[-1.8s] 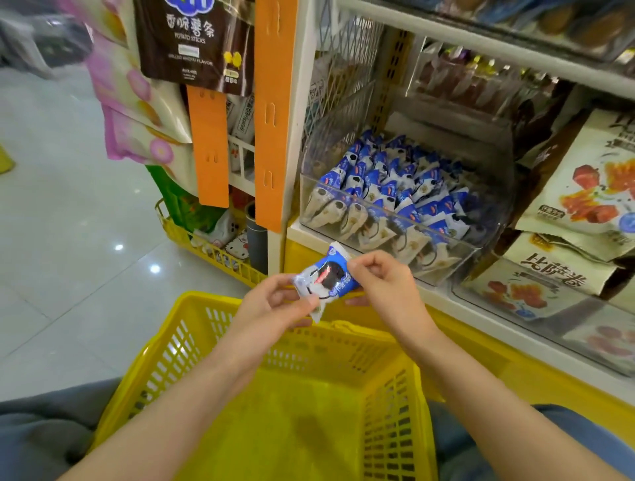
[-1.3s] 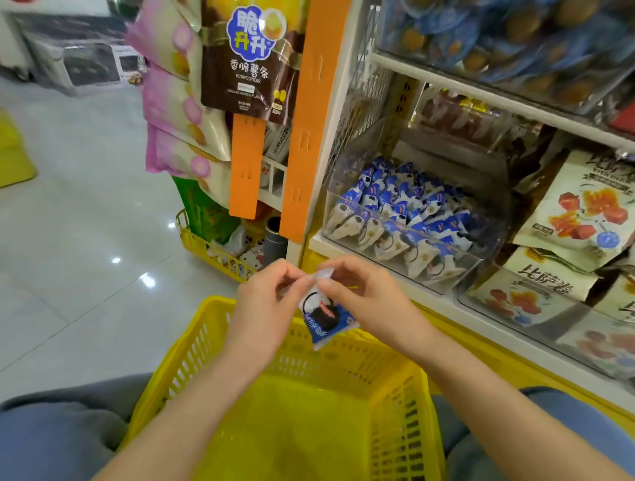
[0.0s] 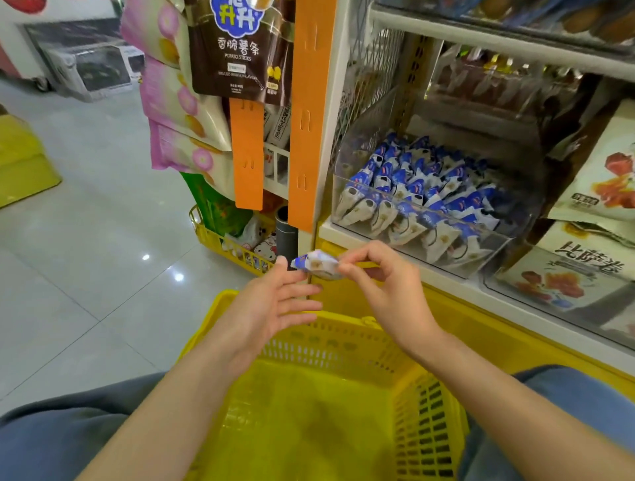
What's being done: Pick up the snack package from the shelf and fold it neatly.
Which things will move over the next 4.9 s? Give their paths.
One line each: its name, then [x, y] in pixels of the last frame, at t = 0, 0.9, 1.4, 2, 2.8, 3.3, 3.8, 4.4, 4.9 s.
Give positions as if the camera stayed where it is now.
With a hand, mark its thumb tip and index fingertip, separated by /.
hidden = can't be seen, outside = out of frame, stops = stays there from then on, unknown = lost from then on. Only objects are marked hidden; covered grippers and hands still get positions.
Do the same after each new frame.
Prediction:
blue and white cookie packet: [319, 264] [318, 269] [302, 290] [302, 276] [312, 277] [320, 283] [340, 283] [335, 245] [325, 243]
blue and white cookie packet: [407, 225] [407, 225] [407, 225] [407, 225] [407, 225] [407, 225] [407, 225] [407, 225] [412, 168]
left hand: [289, 258]/[317, 274] [311, 268]/[316, 246] [294, 259]/[308, 261] [314, 271]/[299, 261] [299, 268]/[308, 262] [304, 271]/[326, 266] [342, 284]/[343, 268] [339, 242]/[338, 235] [328, 236]/[326, 234]
right hand: [337, 261]/[336, 265] [320, 246]/[318, 242] [306, 265]/[300, 255] [307, 267]/[305, 268] [307, 268]/[304, 245] [311, 293]/[313, 264] [351, 260]/[339, 270] [402, 194]/[419, 208] [424, 145]/[427, 147]

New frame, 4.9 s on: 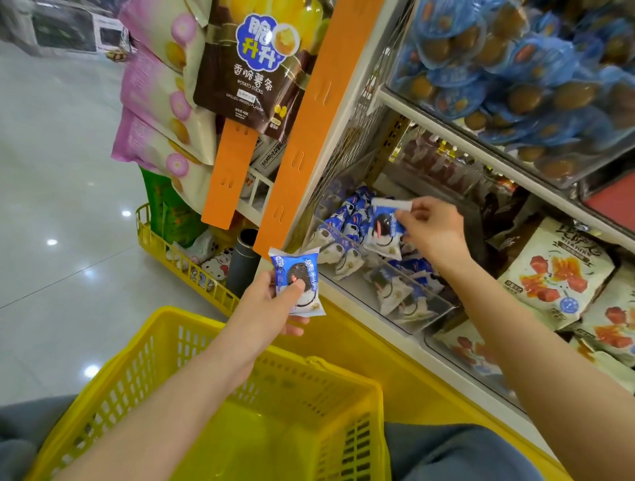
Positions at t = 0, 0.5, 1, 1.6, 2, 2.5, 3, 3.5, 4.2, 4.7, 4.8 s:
blue and white cookie packet: [298, 283] [300, 273] [353, 256] [379, 274] [375, 279] stops
blue and white cookie packet: [387, 229] [301, 326] [296, 322] [299, 311] [300, 309] [295, 318] [300, 335] [305, 302] [300, 337] [302, 318] [306, 302]
left hand: [301, 276]/[299, 273] [326, 305]/[332, 278] [325, 303]/[328, 283] [320, 294]/[322, 285] [306, 284]/[313, 289] [296, 299]/[301, 292] [289, 296]/[294, 311] [285, 305]/[287, 298] [289, 309]/[299, 320] [279, 300]/[273, 303] [272, 295]/[274, 308]
right hand: [397, 210]/[400, 212] [316, 286]/[315, 290] [363, 234]/[355, 245] [368, 258]/[395, 260] [385, 226]/[386, 231] [295, 291]/[293, 287] [292, 305]/[294, 305] [324, 291]/[322, 291] [290, 309]/[290, 307] [311, 295]/[309, 299] [324, 285]/[324, 287]

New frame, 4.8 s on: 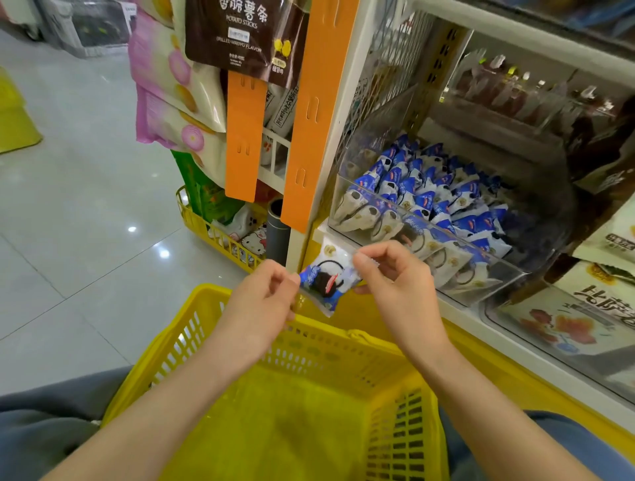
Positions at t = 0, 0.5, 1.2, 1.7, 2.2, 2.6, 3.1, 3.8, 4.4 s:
blue and white cookie packet: [328, 277] [300, 268] [311, 298] [308, 302] [314, 295] [307, 283] [299, 290] [311, 259] [315, 243]
left hand: [294, 270]/[296, 284] [296, 262]/[310, 258] [328, 292]/[314, 275] [304, 284]/[308, 276] [299, 274]/[309, 267] [292, 282]/[313, 262] [306, 276]/[314, 266] [316, 253]/[318, 247] [320, 239]/[321, 230]
right hand: [352, 255]/[351, 258] [319, 280]/[313, 267] [322, 280]/[320, 284] [307, 290]/[311, 276] [306, 289]/[307, 263] [307, 282]/[309, 251] [300, 299]/[310, 249] [422, 167]/[411, 162] [389, 200]/[395, 196]

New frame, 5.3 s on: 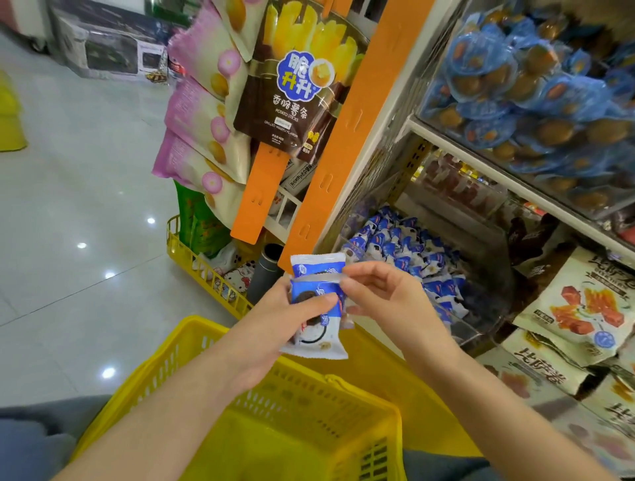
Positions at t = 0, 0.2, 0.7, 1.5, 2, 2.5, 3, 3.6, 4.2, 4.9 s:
blue and white cookie packet: [319, 268] [337, 280] [405, 250] [385, 286] [394, 292] stops
blue and white cookie packet: [316, 317] [326, 334] [318, 320] [318, 320] [317, 327] [315, 330] [316, 330] [317, 350] [315, 354] [324, 325]
left hand: [340, 300]/[336, 278] [352, 317]/[346, 289] [331, 294]/[332, 293] [328, 290]/[325, 287] [329, 297]/[328, 293] [326, 302]/[322, 311] [326, 307]/[328, 302] [323, 308]/[321, 325] [322, 312]/[322, 323] [307, 300]/[314, 302]
right hand: [340, 279]/[340, 272] [351, 270]/[342, 267] [415, 229]/[415, 229] [385, 267]/[390, 272] [388, 279]/[393, 269] [388, 253]/[383, 264] [324, 302]/[325, 294] [324, 323]/[327, 323] [333, 314]/[332, 320] [322, 327]/[322, 319]

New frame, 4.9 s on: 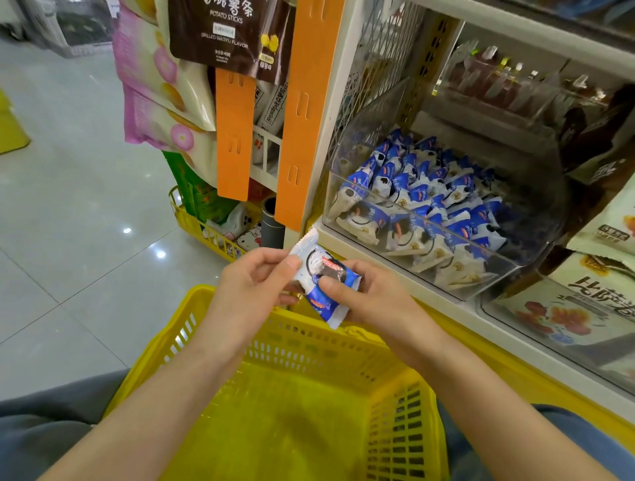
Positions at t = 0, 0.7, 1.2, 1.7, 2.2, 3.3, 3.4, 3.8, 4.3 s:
blue and white cookie packet: [323, 279] [319, 312] [297, 269] [311, 283] [311, 291] [311, 280] [315, 287] [318, 305] [325, 290]
left hand: [294, 255]/[302, 255] [311, 271]/[314, 281] [292, 250]/[316, 257] [314, 275]/[316, 253] [310, 271]/[305, 254] [317, 278]/[308, 259] [317, 283]/[303, 255] [317, 277]/[308, 272] [303, 279]/[313, 260]
right hand: [316, 282]/[317, 273] [316, 275]/[316, 278] [309, 295]/[306, 289] [331, 263]/[324, 254] [325, 270]/[326, 263] [327, 272]/[322, 269] [325, 273]/[324, 271] [316, 280]/[316, 290] [342, 259]/[330, 268]

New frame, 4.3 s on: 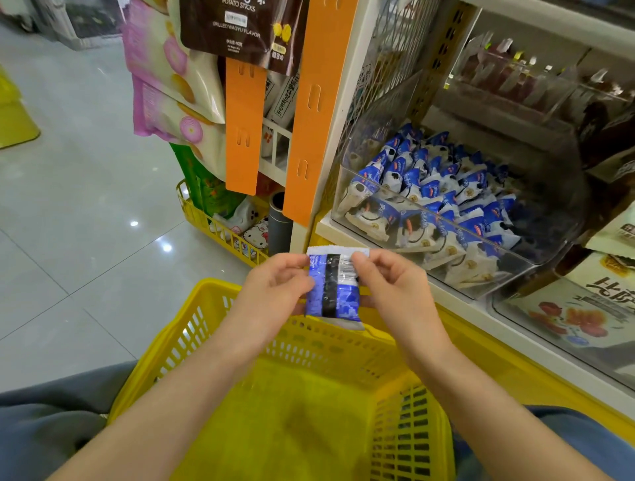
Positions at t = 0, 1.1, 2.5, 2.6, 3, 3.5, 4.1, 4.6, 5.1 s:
blue and white cookie packet: [334, 287] [329, 279] [338, 269] [337, 272] [334, 273] [323, 245] [314, 229] [304, 225] [313, 214]
blue and white cookie packet: [374, 219] [374, 219] [374, 219] [374, 219] [374, 219] [374, 219] [374, 219] [395, 168] [313, 267]
left hand: [312, 275]/[323, 255] [326, 288]/[331, 239] [343, 280]/[344, 254] [346, 284]/[349, 261] [321, 262]/[338, 267] [331, 249]/[324, 235] [320, 227]/[313, 215] [304, 216]/[300, 213] [321, 224]/[347, 227]
right hand: [352, 255]/[340, 265] [341, 265]/[335, 254] [337, 261]/[340, 237] [346, 253]/[332, 250] [350, 254]/[347, 253] [410, 163]/[397, 169] [381, 195]/[378, 198] [404, 157]/[409, 156] [326, 230]/[328, 228]

